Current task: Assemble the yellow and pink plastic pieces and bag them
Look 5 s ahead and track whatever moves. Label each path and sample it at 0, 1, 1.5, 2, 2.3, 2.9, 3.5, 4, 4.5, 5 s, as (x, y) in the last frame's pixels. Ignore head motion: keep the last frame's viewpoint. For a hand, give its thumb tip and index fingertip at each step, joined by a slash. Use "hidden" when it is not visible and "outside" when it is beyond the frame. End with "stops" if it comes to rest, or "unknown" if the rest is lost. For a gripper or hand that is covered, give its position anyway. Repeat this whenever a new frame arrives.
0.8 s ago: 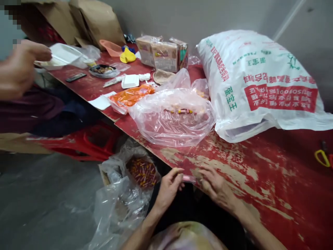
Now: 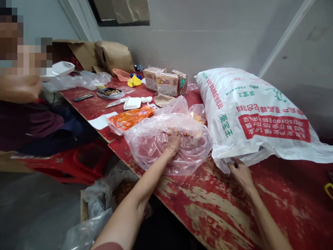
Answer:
pink tube with yellow tip: hidden (218, 209) outside (235, 237) (177, 214) hidden hidden hidden hidden hidden
pink tube with yellow tip: hidden hidden hidden hidden hidden hidden hidden (204, 187) (212, 207) (245, 236)
left hand: (179, 137)/(182, 136) (209, 208)/(216, 202) (216, 225)/(226, 223) (220, 234)/(226, 219) (175, 211)/(177, 202) (163, 151)/(167, 151) (170, 137)/(171, 136) (202, 189)/(198, 185) (207, 205)/(210, 201) (220, 225)/(228, 216)
right hand: (229, 162)/(228, 162) (219, 215)/(213, 204) outside (239, 238)/(238, 242) (216, 205)/(210, 201) (230, 157)/(234, 157) (232, 156)/(234, 158) (215, 200)/(211, 191) (217, 214)/(211, 203) (243, 235)/(248, 242)

